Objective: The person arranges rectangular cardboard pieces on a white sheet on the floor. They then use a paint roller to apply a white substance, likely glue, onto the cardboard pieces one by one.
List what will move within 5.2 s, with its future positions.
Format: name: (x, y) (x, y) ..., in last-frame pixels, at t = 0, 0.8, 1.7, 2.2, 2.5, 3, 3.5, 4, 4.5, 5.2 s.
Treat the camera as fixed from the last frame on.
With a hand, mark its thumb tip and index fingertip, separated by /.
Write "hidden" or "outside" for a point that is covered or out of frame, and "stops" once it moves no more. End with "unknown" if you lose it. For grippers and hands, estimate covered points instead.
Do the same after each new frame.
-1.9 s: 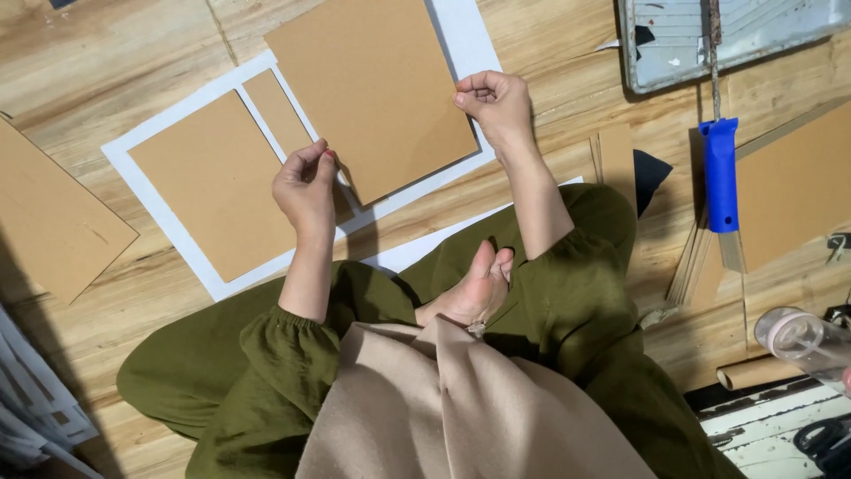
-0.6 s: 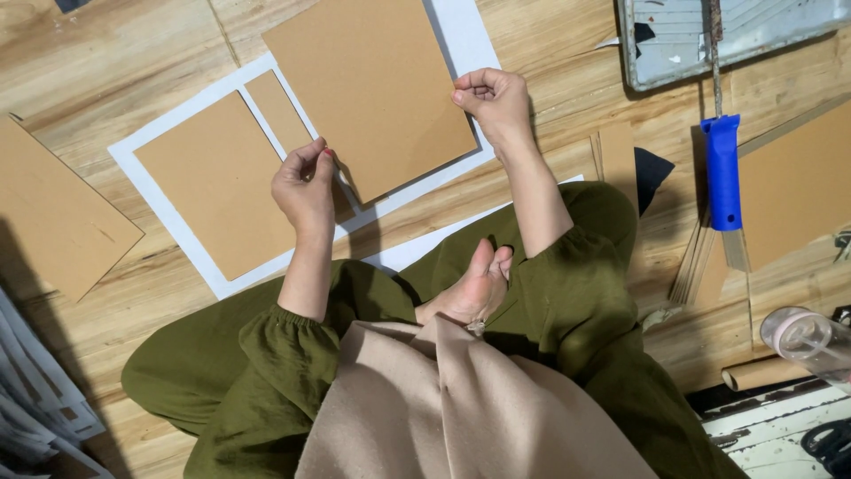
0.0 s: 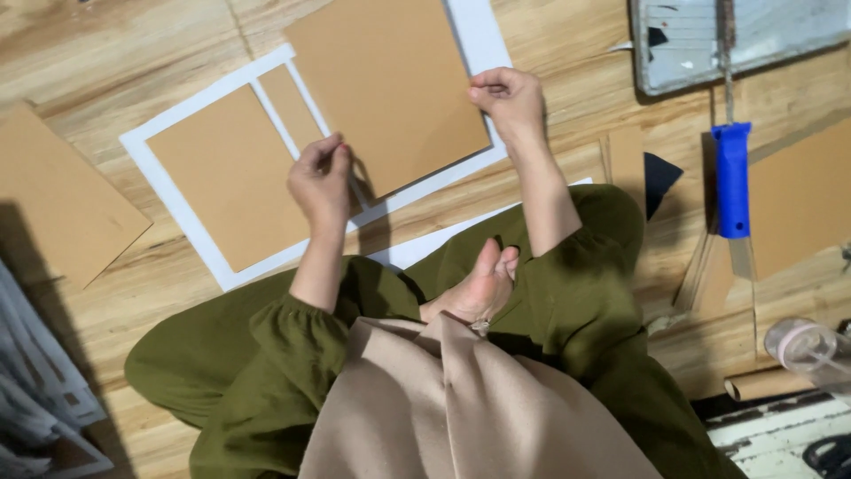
large brown cardboard panel: (386, 82) (429, 77) (416, 87) stops
left hand: (342, 148)/(340, 138) (382, 136)/(381, 126) (370, 138)/(373, 130) (373, 140)/(353, 113) (383, 158)/(361, 116) (391, 163)/(363, 119) stops
right hand: (469, 92)/(471, 82) (507, 83)/(511, 73) (491, 87)/(492, 80) (491, 88)/(492, 78) stops

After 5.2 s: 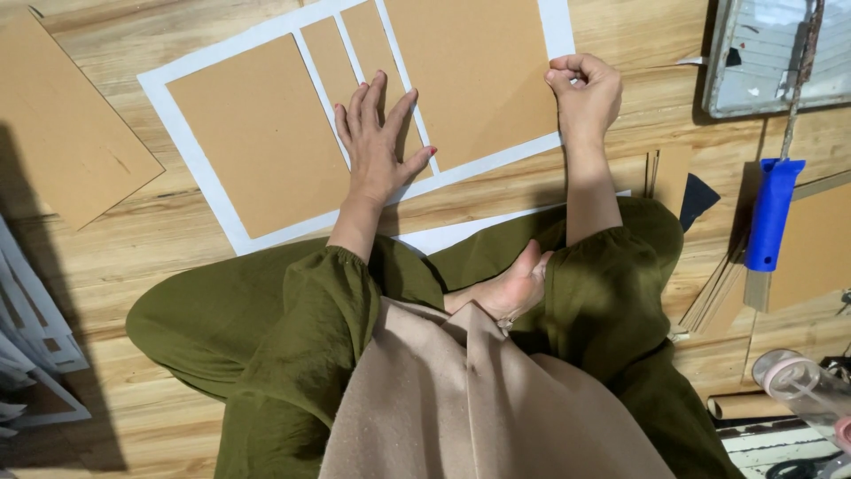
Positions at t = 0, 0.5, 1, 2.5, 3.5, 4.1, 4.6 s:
large brown cardboard panel: (472, 67) (443, 86) stops
left hand: (437, 146)/(415, 93) (392, 172)/(371, 115) (396, 195)/(377, 121) (390, 166)/(379, 117) (360, 140)/(334, 43) (349, 135)/(347, 73) (363, 168)/(363, 134)
right hand: (550, 77)/(552, 68) (522, 123)/(521, 95) (516, 162)/(518, 102) (529, 147)/(524, 101) (416, 114)/(377, 44) (423, 112)/(370, 54) (427, 160)/(404, 127)

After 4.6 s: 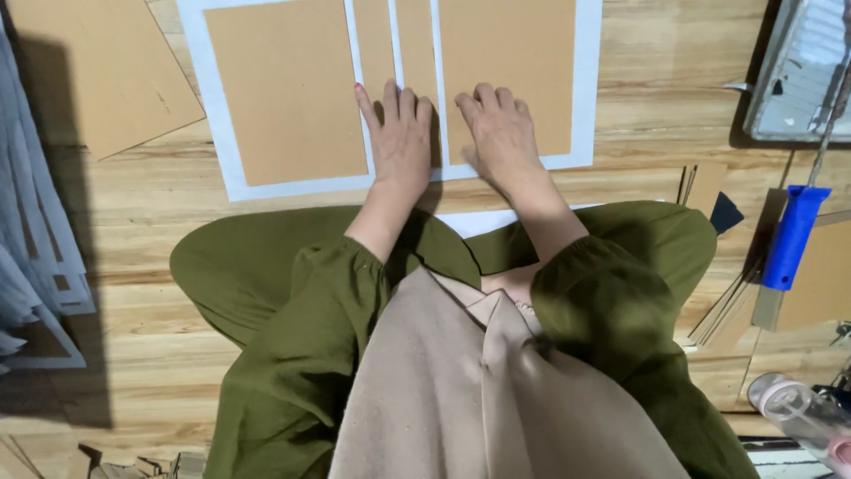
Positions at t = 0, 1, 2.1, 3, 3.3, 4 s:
large brown cardboard panel: (507, 73) (507, 73) (507, 73) (502, 77) (505, 80) (531, 88)
white sheet with glued cardboard pieces: (398, 81) (403, 87) (405, 88) (399, 89) (400, 89) (425, 96)
left hand: (415, 141)/(421, 107) (275, 163)/(236, 140) (320, 123)/(299, 112) (258, 153)/(215, 153) (254, 155)/(229, 156) (274, 151)/(251, 150)
right hand: (481, 141)/(465, 104) (560, 129)/(598, 96) (571, 136)/(561, 115) (574, 131)/(597, 116) (575, 123)/(595, 114) (584, 141)/(604, 128)

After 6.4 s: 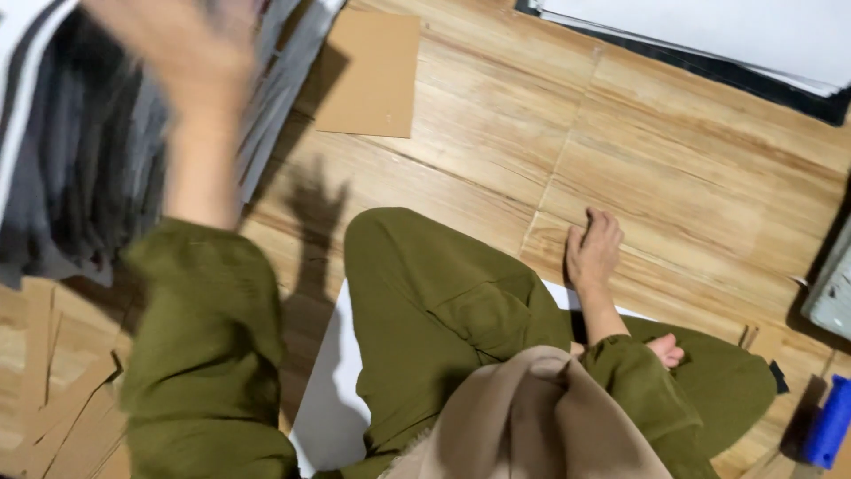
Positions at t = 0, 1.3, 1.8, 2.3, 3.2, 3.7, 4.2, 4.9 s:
blank white paper sheet: (718, 24) hidden (715, 40) (621, 189) (621, 193) (621, 173) stops
brown cardboard panel with scuff marks: (368, 72) (368, 72) (368, 72) (368, 72) (368, 72) (368, 72) (375, 83) (446, 96)
right hand: (575, 229)/(591, 211) (592, 210)/(621, 187) (594, 213)/(630, 192) (617, 240)/(665, 225) (618, 255)/(667, 234) (622, 242)/(672, 222) (620, 235)/(669, 214) (649, 238)/(702, 231)

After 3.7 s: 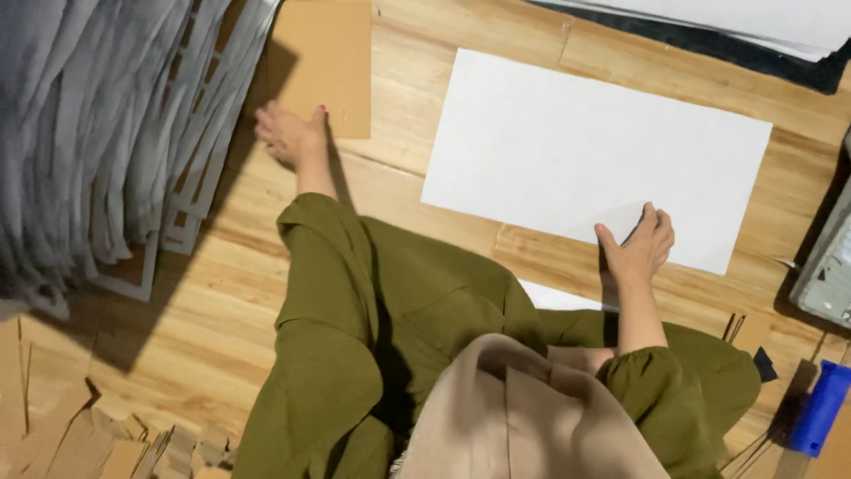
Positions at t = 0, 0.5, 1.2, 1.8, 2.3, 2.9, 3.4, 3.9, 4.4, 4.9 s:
blank white paper sheet: (596, 160) (596, 160) (596, 160) (595, 166) (666, 90) (654, 21) hidden hidden hidden hidden
brown cardboard panel with scuff marks: (316, 69) (327, 75) (398, 86) (368, 119) (368, 119) (373, 122) (569, 212) stops
left hand: (321, 109)/(273, 106) (332, 119)/(269, 117) (365, 137)/(359, 133) (475, 185)/(435, 159) (514, 109)/(485, 60) (430, 120)/(392, 92) (598, 233)/(590, 200) (518, 230)/(491, 177) (513, 228)/(509, 189) (518, 223)/(506, 185)
right hand: (598, 229)/(649, 205) (596, 222)/(646, 196) (627, 223)/(682, 212) (678, 244)/(720, 241) (788, 169)/outside (752, 207)/(782, 192) outside (837, 464)/outside outside outside

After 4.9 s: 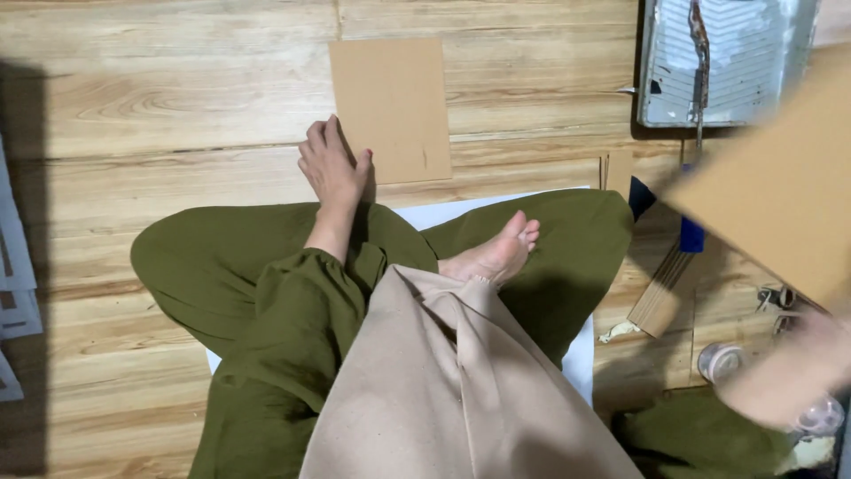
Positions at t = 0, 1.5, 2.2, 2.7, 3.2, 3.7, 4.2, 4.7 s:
brown cardboard panel with scuff marks: (391, 112) (432, 126) (437, 96) (445, 129) (436, 90) (433, 94) (431, 88) (428, 83)
stack of brown cardboard panels: (785, 193) (423, 111) (423, 79) (445, 107) (435, 95) (433, 97) (431, 92) (429, 87)
left hand: (366, 154)/(334, 120) (398, 143)/(369, 131) (393, 137)/(372, 97) (389, 156)/(379, 125) (396, 151)/(381, 126) (405, 158)/(375, 124) (403, 171)/(377, 124) (401, 168)/(378, 123)
right hand: (759, 181)/(806, 171) (487, 126)/(486, 119) (481, 136)/(517, 76) (483, 152)/(490, 155) (479, 130)/(493, 93) (474, 149)/(499, 102) (474, 170)/(489, 109) (472, 161)/(488, 107)

